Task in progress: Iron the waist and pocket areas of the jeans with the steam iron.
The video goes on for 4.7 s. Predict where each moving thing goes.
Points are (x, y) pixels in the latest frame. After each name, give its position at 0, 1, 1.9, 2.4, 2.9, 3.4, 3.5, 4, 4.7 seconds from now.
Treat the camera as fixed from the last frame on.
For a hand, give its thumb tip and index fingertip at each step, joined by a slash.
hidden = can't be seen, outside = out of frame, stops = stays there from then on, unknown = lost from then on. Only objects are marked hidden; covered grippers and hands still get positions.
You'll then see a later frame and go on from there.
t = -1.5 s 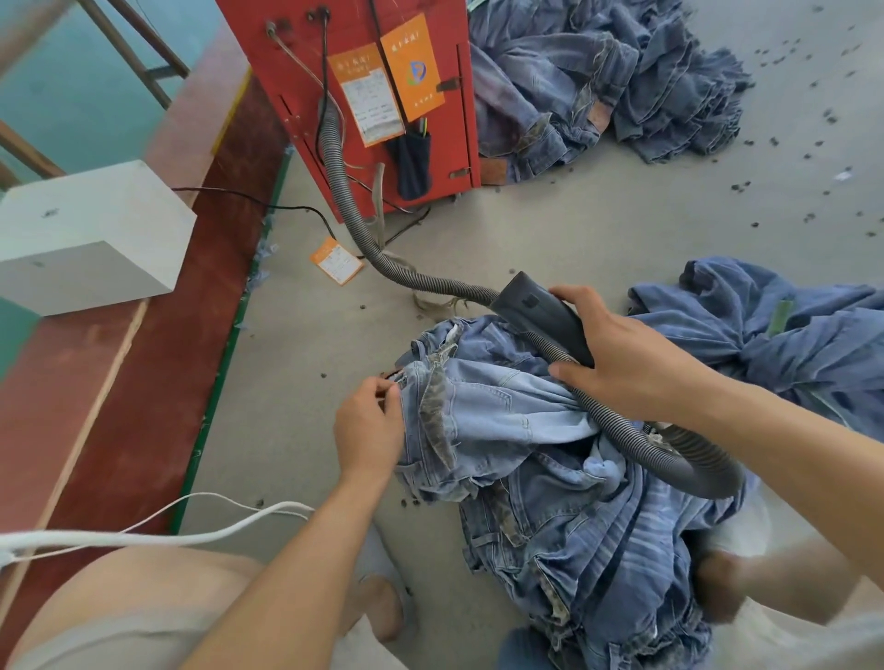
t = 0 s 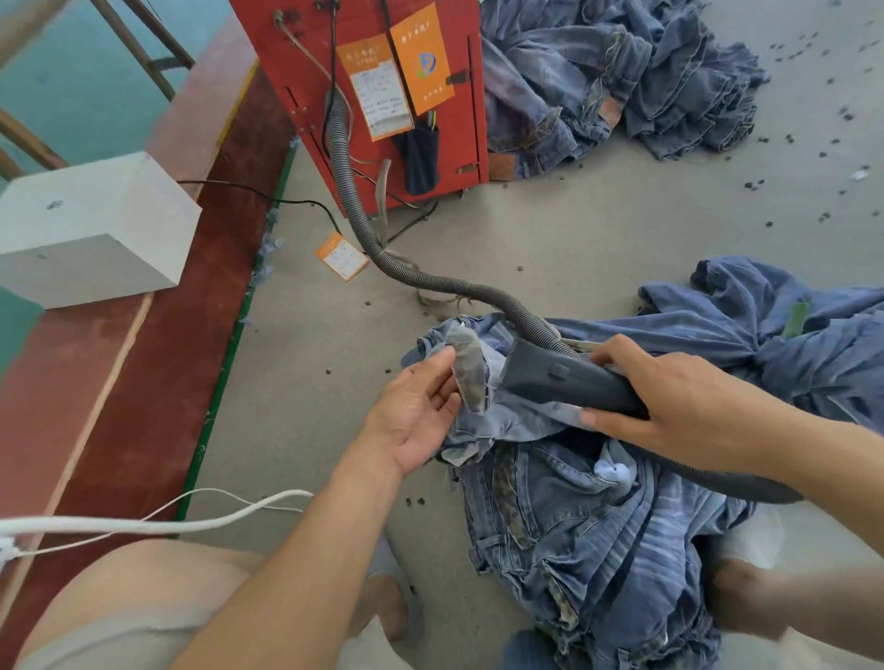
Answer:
black handheld steam iron with gray hose: (569, 380) (579, 337) (583, 347) (548, 374) (560, 340) (581, 316) (586, 323) (556, 343) (573, 350)
light blue jeans with camouflage pocket trim: (490, 401) (510, 395) (501, 413) (495, 420) (512, 412) (512, 414) (509, 413) (507, 421) (515, 422)
left hand: (457, 360)/(454, 353) (463, 352)/(489, 351) (465, 361)/(470, 372) (465, 367)/(486, 357) (486, 378)/(509, 368) (501, 388)/(524, 373) (495, 381)/(513, 366) (500, 406)/(506, 415) (490, 415)/(482, 428)
right hand: (588, 417)/(586, 370) (584, 358)/(610, 357) (591, 360)/(615, 360) (549, 385)/(571, 385) (560, 346)/(586, 366) (586, 314)/(598, 336) (593, 325)/(602, 341) (563, 345)/(572, 355) (577, 348)/(592, 360)

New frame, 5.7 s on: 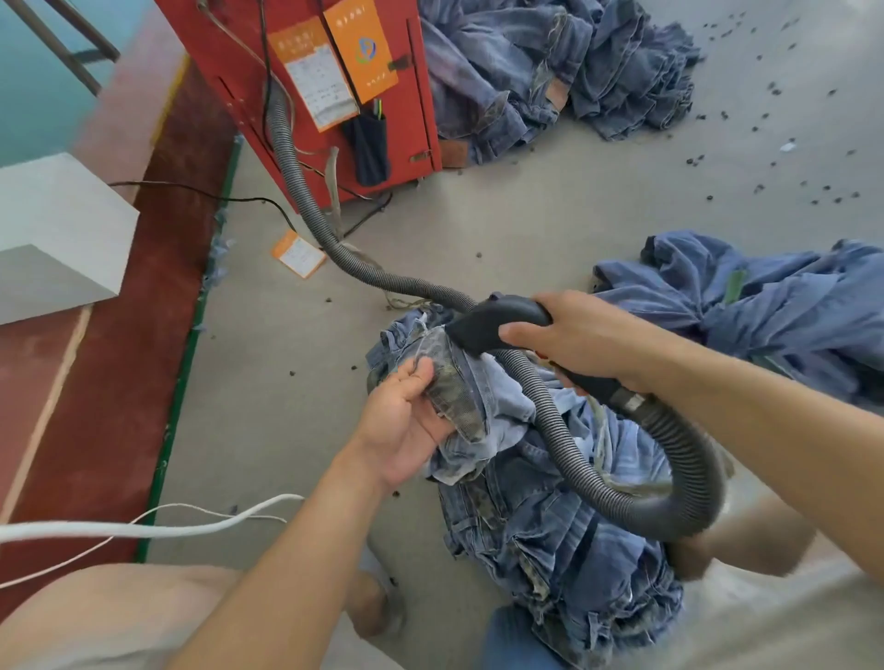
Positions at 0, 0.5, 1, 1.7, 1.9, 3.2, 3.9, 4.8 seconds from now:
black handheld steam iron with gray hose: (500, 321) (513, 309) (543, 287) (511, 285) (509, 273) (543, 281) (482, 346) (473, 346)
light blue jeans with camouflage pocket trim: (470, 401) (471, 395) (466, 381) (487, 381) (484, 373) (491, 384) (462, 415) (459, 425)
left hand: (433, 362)/(461, 353) (425, 359)/(457, 349) (422, 337)/(448, 323) (457, 340)/(471, 307) (438, 342)/(447, 320) (470, 365)/(472, 335) (391, 331)/(446, 326) (363, 320)/(458, 328)
right hand: (500, 329)/(523, 342) (515, 314)/(535, 321) (540, 309)/(528, 248) (489, 324)/(490, 266) (517, 313)/(491, 250) (543, 322)/(526, 259) (502, 364)/(507, 350) (489, 363)/(492, 346)

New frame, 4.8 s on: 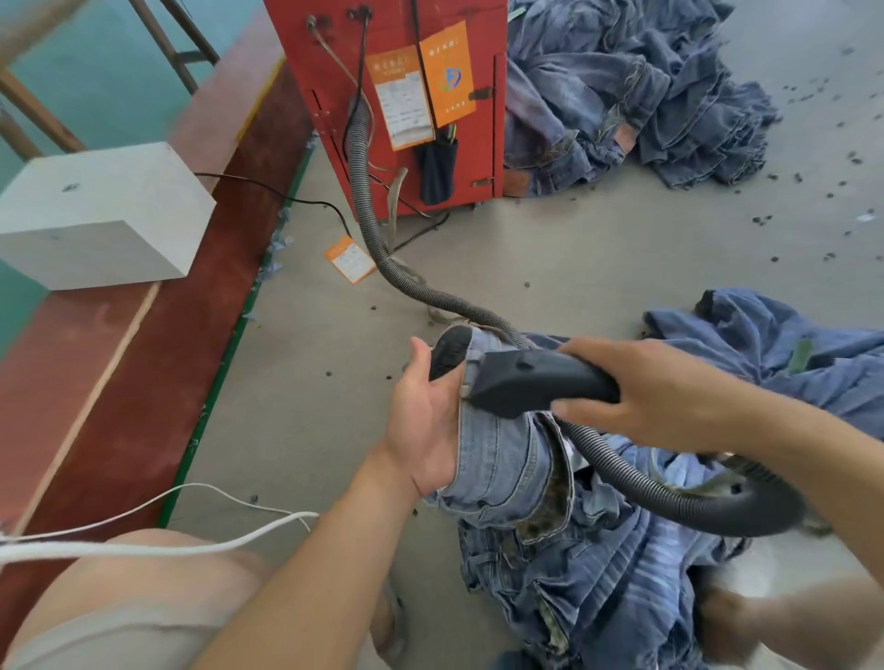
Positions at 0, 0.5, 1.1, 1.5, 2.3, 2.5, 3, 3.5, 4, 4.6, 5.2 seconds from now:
black handheld steam iron with gray hose: (539, 381) (527, 370) (547, 322) (541, 325) (547, 316) (581, 314) (561, 319) (558, 322) (560, 355) (546, 358) (566, 357)
light blue jeans with camouflage pocket trim: (504, 456) (497, 453) (483, 448) (493, 453) (499, 459) (501, 469) (507, 494) (518, 488) (521, 471) (517, 464) (520, 461)
left hand: (425, 337)/(514, 358) (434, 348)/(525, 370) (415, 356)/(503, 375) (418, 359)/(511, 378) (431, 366)/(517, 388) (469, 368)/(522, 395) (574, 421)/(560, 401) (572, 422)/(567, 390) (463, 379)/(481, 365) (514, 435)/(526, 380) (515, 437)/(530, 381)
right hand: (553, 401)/(558, 384) (539, 397)/(535, 369) (561, 353)/(557, 321) (554, 357)/(551, 325) (557, 351)/(558, 321) (590, 341)/(598, 323) (550, 359)/(576, 324) (573, 369)/(577, 315) (570, 396)/(577, 349) (556, 379)/(571, 368) (575, 378)/(592, 370)

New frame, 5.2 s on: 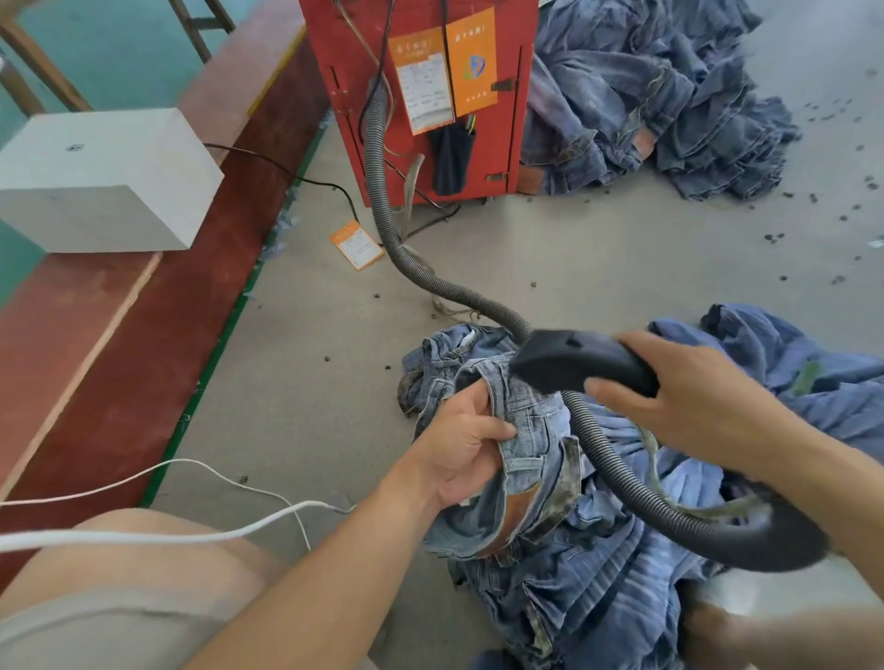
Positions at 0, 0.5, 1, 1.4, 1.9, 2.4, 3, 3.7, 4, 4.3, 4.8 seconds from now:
black handheld steam iron with gray hose: (580, 362) (563, 378) (564, 367) (577, 331) (565, 393) (575, 355) (588, 362) (575, 357) (595, 360) (603, 324) (617, 323)
light blue jeans with camouflage pocket trim: (522, 463) (513, 490) (519, 469) (525, 463) (514, 470) (506, 459) (513, 468) (525, 471) (520, 466) (524, 465) (514, 467)
left hand: (518, 439)/(538, 383) (500, 447)/(539, 429) (501, 473)/(530, 453) (518, 479)/(542, 459) (501, 417)/(506, 395) (485, 414)/(520, 403) (489, 409)/(485, 395) (500, 426)/(521, 373) (501, 415)/(504, 372) (509, 421)/(534, 389) (481, 414)/(493, 389)
right hand: (588, 384)/(605, 377) (571, 396)/(582, 386) (567, 381)/(580, 375) (576, 348)/(599, 347) (569, 404)/(584, 400) (574, 374)/(593, 371) (592, 385)/(600, 370) (579, 371)/(598, 380) (598, 375)/(620, 378) (609, 343)/(625, 345) (620, 349)/(642, 347)

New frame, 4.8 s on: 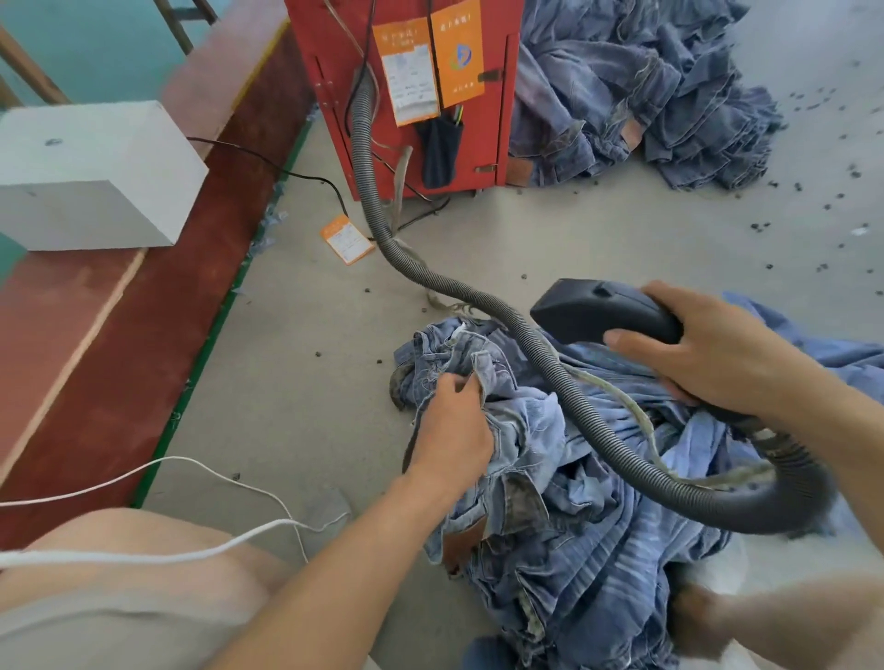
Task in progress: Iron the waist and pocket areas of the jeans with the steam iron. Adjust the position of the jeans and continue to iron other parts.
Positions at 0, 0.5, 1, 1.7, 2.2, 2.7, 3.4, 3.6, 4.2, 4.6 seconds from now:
black handheld steam iron with gray hose: (602, 311) (589, 331) (583, 330) (562, 354) (555, 359) (569, 327) (633, 298) (599, 335) (566, 381) (561, 377)
light blue jeans with camouflage pocket trim: (504, 456) (507, 455) (513, 459) (510, 455) (511, 457) (519, 467) (510, 469) (506, 485) (514, 480) (513, 482)
left hand: (471, 405)/(483, 380) (512, 391)/(511, 394) (530, 402)/(520, 388) (519, 394)/(510, 368) (524, 397)/(525, 371) (530, 437)/(536, 413) (515, 373)/(513, 426) (522, 367)/(510, 396) (508, 427)/(525, 374) (515, 425)/(531, 371)
right hand: (605, 336)/(627, 334) (592, 357)/(609, 348) (580, 350)/(599, 343) (565, 374)/(579, 366) (556, 377)/(573, 369) (573, 341)/(588, 343) (631, 315)/(651, 316) (600, 355)/(618, 352) (571, 396)/(580, 385) (566, 393)/(578, 384)

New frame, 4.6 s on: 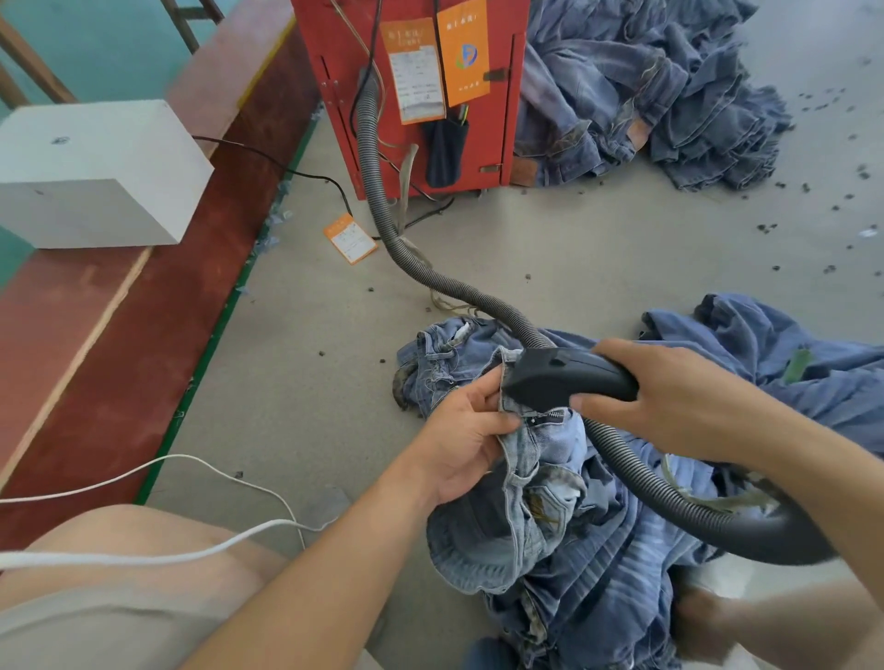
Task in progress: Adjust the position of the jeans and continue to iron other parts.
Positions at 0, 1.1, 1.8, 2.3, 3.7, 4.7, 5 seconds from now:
black handheld steam iron with gray hose: (566, 378) (600, 347) (610, 309) (604, 306) (601, 354) (567, 349) (591, 358)
light blue jeans with camouflage pocket trim: (517, 483) (514, 471) (518, 476) (513, 473) (501, 463) (514, 473) (510, 459)
left hand: (519, 426)/(535, 372) (493, 432)/(528, 405) (515, 423)/(539, 390) (514, 397)/(516, 366) (490, 361)/(490, 369) (499, 404)/(520, 357) (482, 391)/(480, 351)
right hand: (571, 395)/(584, 386) (603, 363)/(617, 359) (609, 327)/(624, 329) (601, 320)/(615, 329) (607, 384)/(616, 367) (573, 372)/(583, 358) (599, 382)/(612, 372)

